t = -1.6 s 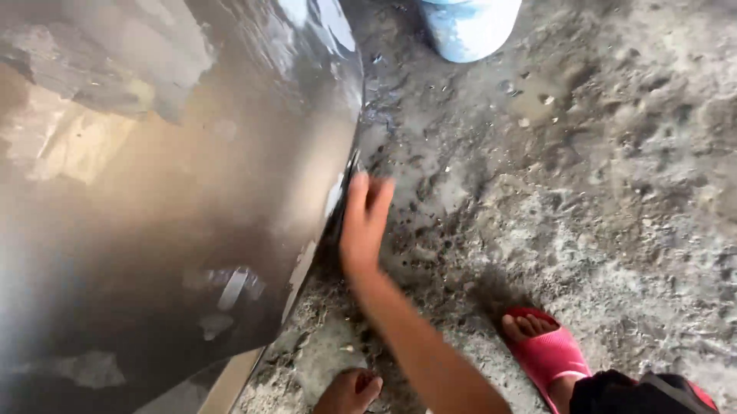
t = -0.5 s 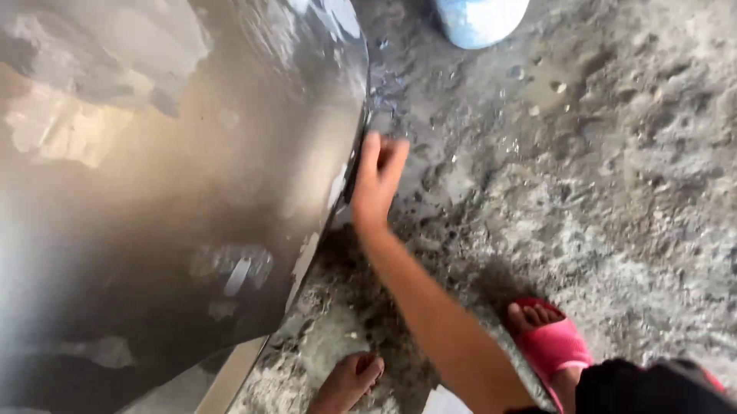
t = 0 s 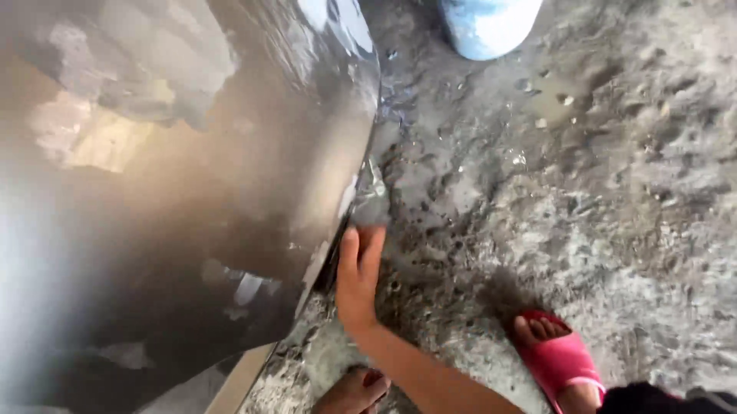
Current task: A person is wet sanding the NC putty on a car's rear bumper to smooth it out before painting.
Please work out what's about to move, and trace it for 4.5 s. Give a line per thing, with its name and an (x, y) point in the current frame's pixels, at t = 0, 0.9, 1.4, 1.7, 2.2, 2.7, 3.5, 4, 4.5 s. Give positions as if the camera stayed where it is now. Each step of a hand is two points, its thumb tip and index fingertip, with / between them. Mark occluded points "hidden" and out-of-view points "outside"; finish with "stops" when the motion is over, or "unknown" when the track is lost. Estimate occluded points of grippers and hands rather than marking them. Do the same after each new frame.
black sandpaper-wrapped sanding block: (332, 259) (371, 182) (334, 267) (407, 180) (404, 225) (402, 228) (352, 242) (379, 149) (364, 189)
red and black rag: (372, 381) (373, 392) (376, 380) (383, 359) (388, 197) (325, 324) (301, 337) (312, 332) (313, 332)
left hand: (390, 376)/(374, 394) (390, 387)/(373, 400) (393, 380)/(375, 393) (401, 358)/(391, 366) (380, 248)/(382, 219) (310, 384)/(317, 357) (292, 378)/(303, 362) (314, 378)/(320, 360) (319, 374)/(322, 353)
right hand: (352, 235)/(351, 251) (392, 155)/(388, 172) (363, 220)/(358, 223) (422, 156)/(410, 160) (416, 207)/(390, 212) (424, 210)/(414, 224) (334, 245)/(356, 231) (379, 125)/(394, 131) (367, 175)/(370, 180)

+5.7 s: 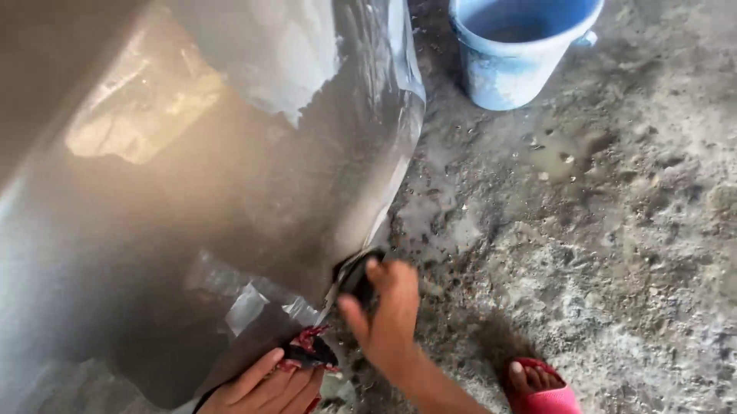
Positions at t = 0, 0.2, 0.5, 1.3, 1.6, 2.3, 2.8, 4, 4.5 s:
black sandpaper-wrapped sanding block: (358, 276) (403, 198) (407, 189) (361, 269) (359, 271) (380, 230) (318, 335) (364, 232) (316, 331)
red and black rag: (309, 350) (309, 354) (311, 346) (309, 348) (311, 349) (259, 399) (255, 400) (257, 395) (251, 398)
left hand: (302, 395)/(318, 374) (311, 409)/(322, 373) (311, 398)/(323, 370) (317, 399)/(322, 374) (313, 403)/(325, 372) outside outside outside outside
right hand: (347, 297)/(365, 269) (413, 190)/(411, 197) (427, 172)/(426, 189) (377, 245)/(376, 248) (380, 251)/(383, 264) (377, 217)/(392, 217) (298, 345)/(322, 323) (372, 201)/(392, 214) (300, 332)/(327, 316)

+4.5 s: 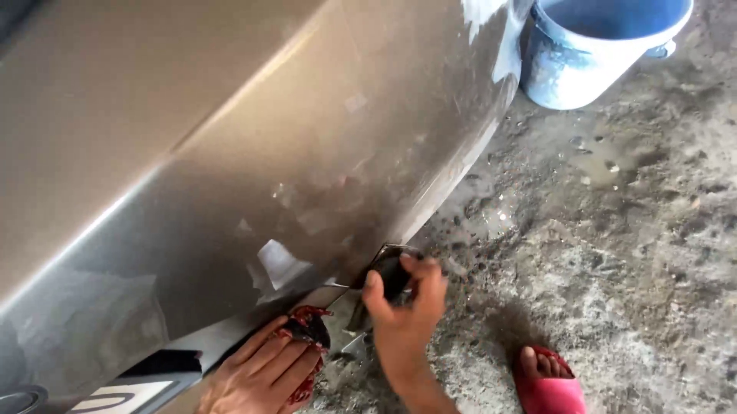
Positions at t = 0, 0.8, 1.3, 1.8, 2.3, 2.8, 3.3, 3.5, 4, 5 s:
black sandpaper-wrapped sanding block: (386, 276) (434, 217) (428, 214) (378, 296) (482, 287) (450, 311) (457, 369) (464, 374) (432, 314) (457, 194)
red and black rag: (307, 328) (307, 330) (308, 325) (306, 322) (351, 361) (401, 352) (404, 359) (414, 358) (403, 345) (301, 368)
left hand: (314, 381)/(320, 352) (314, 399)/(319, 353) (319, 385)/(319, 349) (313, 379)/(319, 347) (368, 356)/(363, 325) (432, 349)/(432, 323) (416, 368)/(419, 342) (421, 371)/(426, 346) (419, 352)/(400, 307) (300, 341)/(309, 329)
right hand: (371, 274)/(397, 265) (444, 193)/(461, 201) (437, 196)/(451, 207) (361, 301)/(388, 281) (525, 260)/(457, 253) (488, 304)/(433, 274) (465, 356)/(423, 346) (458, 365)/(429, 358) (449, 329)/(437, 315) (445, 194)/(472, 179)

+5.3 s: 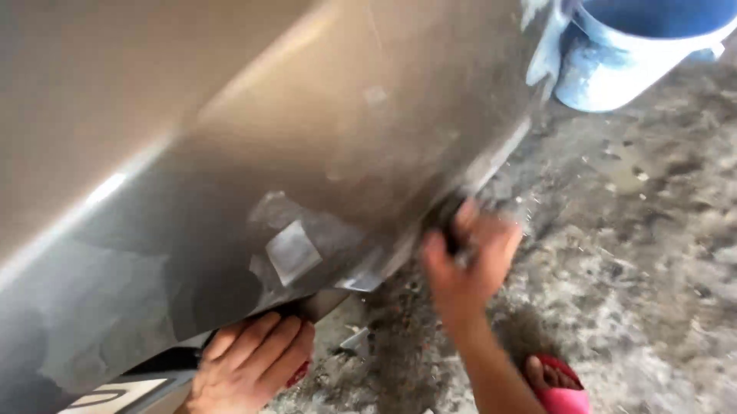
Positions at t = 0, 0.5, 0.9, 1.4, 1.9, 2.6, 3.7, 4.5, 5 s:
black sandpaper-wrapped sanding block: (447, 221) (397, 264) (382, 292) (435, 223) (427, 246) (383, 284) (382, 264) (442, 215) (359, 304)
left hand: (303, 350)/(310, 329) (297, 344)/(307, 327) (295, 351)/(305, 329) (293, 343)/(302, 327) (292, 346)/(302, 327) (287, 349)/(299, 325) (289, 349)/(302, 331) (291, 335)/(306, 324) (293, 337)/(299, 323)
right hand: (445, 232)/(464, 230) (398, 279)/(417, 285) (366, 314)/(392, 286) (430, 232)/(451, 233) (418, 255)/(433, 270) (378, 289)/(414, 265) (387, 291)/(380, 289) (424, 219)/(458, 204) (367, 296)/(389, 293)

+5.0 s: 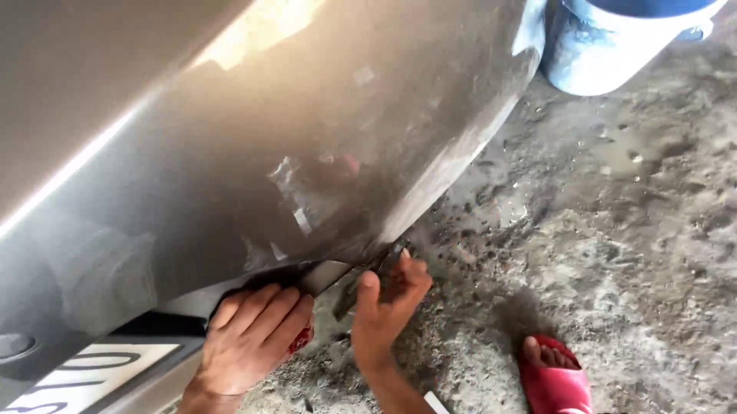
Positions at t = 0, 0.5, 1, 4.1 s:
black sandpaper-wrapped sanding block: (366, 279) (451, 194) (389, 251) (611, 232)
left hand: (304, 312)/(310, 299) (303, 308)/(312, 298) (301, 302)/(315, 293) (601, 270)/(592, 254)
right hand: (373, 272)/(394, 270) (453, 197)/(459, 205) (382, 255)/(413, 232) (610, 258)/(594, 226)

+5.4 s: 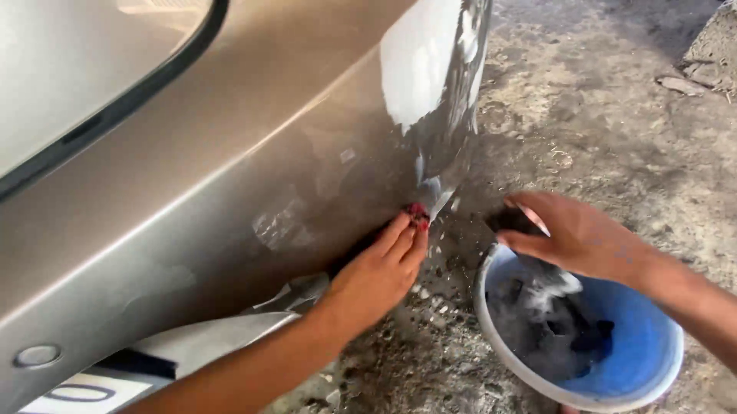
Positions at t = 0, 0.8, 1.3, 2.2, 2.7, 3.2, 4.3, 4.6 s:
black sandpaper-wrapped sanding block: (516, 227) (474, 176) (364, 290) (412, 245) (343, 324) (412, 243) (335, 312) (344, 304)
red and black rag: (417, 216) (388, 277) (288, 333) (283, 346) (284, 341) (282, 339) (278, 337) (272, 341)
left hand: (389, 291)/(417, 260) (342, 314)/(372, 294) (285, 384)/(304, 349) (278, 392)/(299, 363) (275, 396)/(291, 362) (282, 396)/(299, 359) (273, 379)/(287, 358) (271, 394)/(285, 362)
right hand: (502, 242)/(504, 208) (467, 178)/(474, 156) (351, 301)/(380, 275) (389, 261)/(404, 250) (343, 320)/(357, 303) (393, 264)/(431, 245) (337, 311)/(361, 301) (342, 313)/(368, 300)

